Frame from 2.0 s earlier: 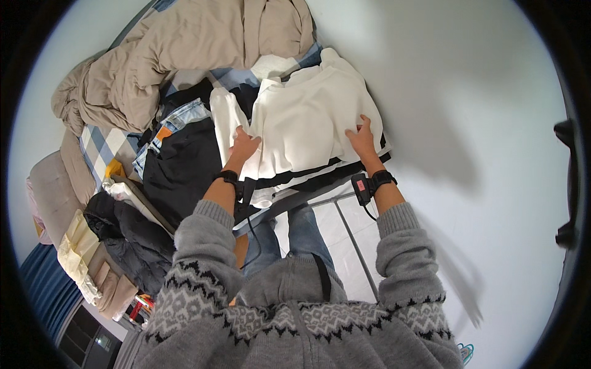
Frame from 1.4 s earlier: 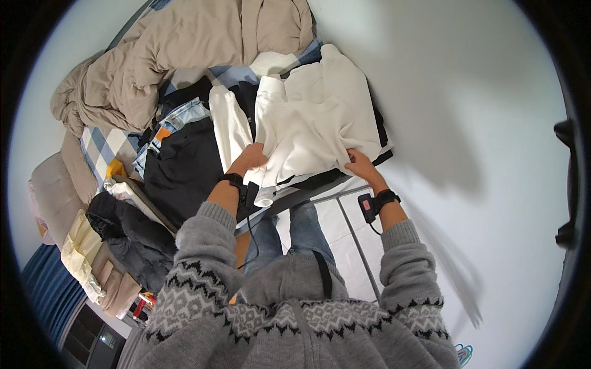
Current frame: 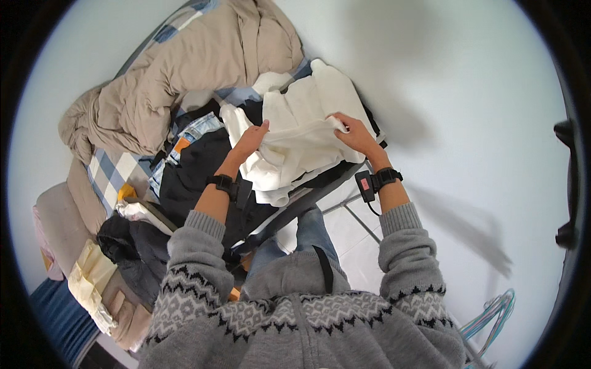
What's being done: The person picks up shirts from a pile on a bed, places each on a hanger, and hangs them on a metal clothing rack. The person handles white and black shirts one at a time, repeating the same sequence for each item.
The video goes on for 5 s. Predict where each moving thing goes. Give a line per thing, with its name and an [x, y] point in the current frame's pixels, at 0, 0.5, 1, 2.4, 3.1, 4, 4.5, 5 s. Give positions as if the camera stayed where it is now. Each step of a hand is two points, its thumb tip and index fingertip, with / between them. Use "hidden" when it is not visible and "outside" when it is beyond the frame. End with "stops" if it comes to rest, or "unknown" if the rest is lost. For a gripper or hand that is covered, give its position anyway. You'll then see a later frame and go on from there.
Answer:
white sweatshirt: [303, 129] [326, 168] [369, 340] [347, 360] [353, 356] [343, 360] [350, 355] [352, 352]
white hanger: hidden hidden hidden [460, 347] outside [467, 356] [470, 345] [465, 362]
left hand: [271, 129]/[270, 134] [271, 144]/[291, 131] [352, 308]/[420, 292] [355, 355]/[370, 355] [370, 348]/[380, 355] [355, 354]/[369, 359] [360, 350]/[374, 351] [364, 346]/[374, 350]
right hand: [336, 132]/[329, 116] [393, 206]/[392, 195] [427, 348]/[433, 352] [469, 350]/[470, 345] outside/[470, 367] [471, 363]/[474, 356] [471, 350]/[474, 344] [465, 364]/[470, 357]

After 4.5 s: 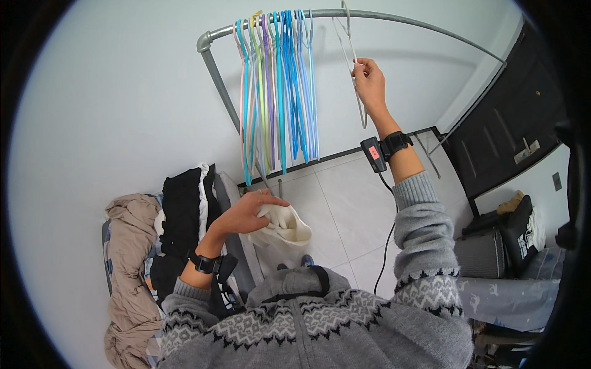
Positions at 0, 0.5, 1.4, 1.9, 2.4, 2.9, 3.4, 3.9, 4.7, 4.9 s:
white sweatshirt: [282, 234] [287, 232] [316, 231] [378, 214] [410, 216] [429, 225] [446, 213] [458, 177] [481, 146] [482, 132]
white hanger: [354, 69] [379, 65] [418, 184] [424, 179] [435, 207] [442, 218] [466, 194] [477, 164] [493, 125] [492, 111]
left hand: [264, 219]/[288, 205] [276, 216]/[299, 205] [321, 201]/[347, 195] [375, 173]/[404, 156] [409, 143]/[417, 129] [437, 155]/[446, 146] [462, 181]/[467, 177] [458, 143]/[462, 145] [477, 113]/[477, 112] [477, 100]/[477, 99]
right hand: [357, 65]/[356, 64] [376, 62]/[374, 60] [440, 186]/[434, 175] [439, 202]/[430, 191] [436, 220]/[426, 217] [441, 228]/[433, 228] [466, 194]/[460, 199] [478, 162]/[472, 169] [501, 151]/[502, 148] [503, 141]/[503, 143]

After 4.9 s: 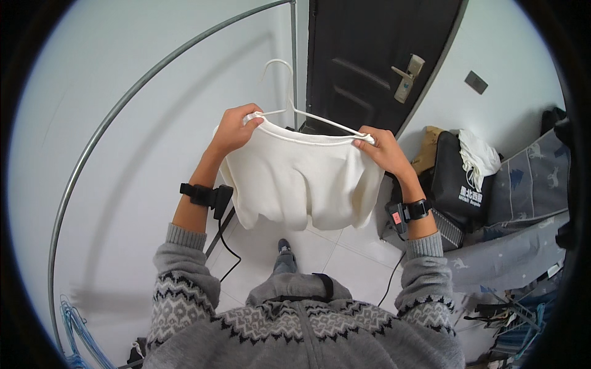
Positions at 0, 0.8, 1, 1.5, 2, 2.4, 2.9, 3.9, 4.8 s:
white sweatshirt: [300, 177] [302, 82] [298, 78] [295, 60] [290, 56] [292, 55] [292, 38] stops
white hanger: [297, 113] [301, 40] [297, 34] [291, 15] [285, 22] [288, 17] [303, 5] [303, 5] hidden
left hand: [261, 119]/[261, 115] [253, 56]/[251, 60] [246, 49]/[247, 52] [243, 27]/[243, 32] [238, 34]/[241, 37] [241, 34]/[241, 34] [235, 55]/[234, 49] [178, 85]/[180, 84] [146, 136]/[147, 135]
right hand: [355, 143]/[359, 141] [358, 58]/[358, 58] [345, 50]/[346, 48] [319, 23]/[323, 26] [314, 31]/[318, 33] [319, 27]/[321, 24] [306, 35]/[304, 33] [216, 60]/[214, 63] [169, 115]/[166, 117]

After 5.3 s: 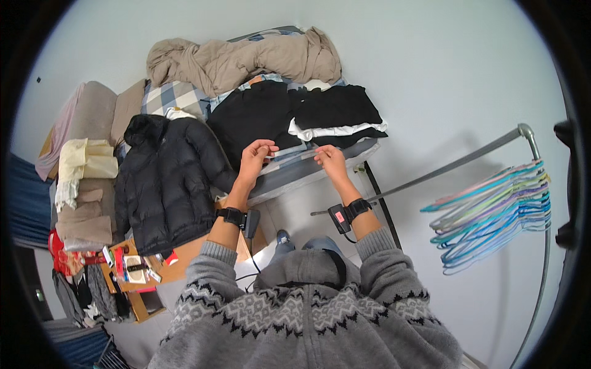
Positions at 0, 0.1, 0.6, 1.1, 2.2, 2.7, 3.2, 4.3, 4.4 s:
black long-sleeved shirt: [334, 108] [334, 108] [334, 108] [406, 224] [455, 259] [448, 326] [392, 354] outside outside
left hand: [267, 145]/[273, 143] [285, 148]/[291, 147] [309, 152]/[313, 148] [350, 209]/[352, 202] [383, 226]/[393, 212] [369, 269]/[379, 275] [361, 275]/[358, 263] outside outside
right hand: [320, 152]/[315, 151] [330, 155]/[326, 154] [337, 161]/[337, 161] [380, 207]/[384, 208] [411, 229]/[412, 228] [400, 254]/[392, 234] [412, 268]/[418, 270] outside outside

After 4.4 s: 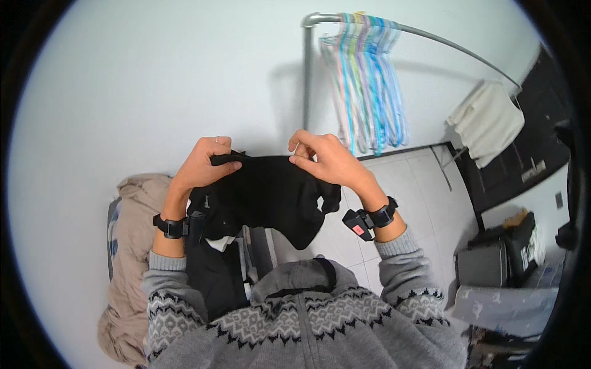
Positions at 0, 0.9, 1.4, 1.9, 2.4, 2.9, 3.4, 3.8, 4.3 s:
black long-sleeved shirt: [270, 192] [256, 221] [274, 228] [289, 238] [301, 248] [301, 249] [304, 244] [301, 241] [302, 252]
light blue hanger: hidden [346, 87] [396, 115] [424, 193] [411, 231] [353, 241] [345, 225] [322, 240] [340, 257]
left hand: [236, 167]/[217, 158] [254, 208]/[238, 198] [274, 207]/[255, 201] [287, 222]/[278, 212] [292, 241]/[290, 229] [299, 239]/[288, 226] [306, 236]/[287, 223] [285, 236]/[266, 220] [285, 239]/[274, 220]
right hand: [295, 158]/[296, 151] [352, 81]/[347, 86] [410, 129]/[401, 121] [424, 198]/[431, 192] [433, 251]/[418, 251] [368, 286]/[354, 280] [353, 263]/[344, 261] [345, 246]/[340, 253] [340, 257]/[345, 263]

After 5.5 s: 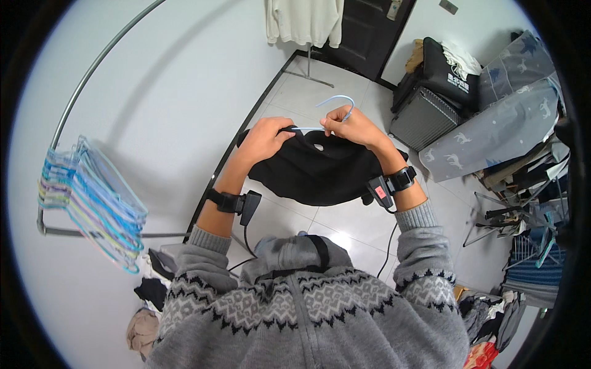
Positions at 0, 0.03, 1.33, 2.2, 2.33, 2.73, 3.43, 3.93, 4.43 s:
black long-sleeved shirt: [314, 173] [315, 173] [256, 121] [242, 100] [241, 103] [242, 108] [239, 101] [204, 22] [204, 22]
light blue hanger: [319, 128] [319, 127] [256, 24] [212, 18] [207, 23] [208, 37] [205, 31] outside hidden
left hand: [287, 132]/[285, 127] [289, 131]/[288, 126] [180, 71]/[176, 68] [154, 77]/[148, 77] [153, 82]/[148, 81] [159, 87]/[153, 85] [159, 91]/[138, 86] [159, 102]/[142, 93] [150, 201]/[140, 192]
right hand: [319, 123]/[329, 135] [320, 123]/[330, 135] [311, 42]/[320, 38] [274, 19]/[277, 12] [269, 24]/[271, 17] [266, 36]/[267, 29] [272, 33]/[268, 19] [245, 35]/[236, 27] [168, 118]/[164, 119]

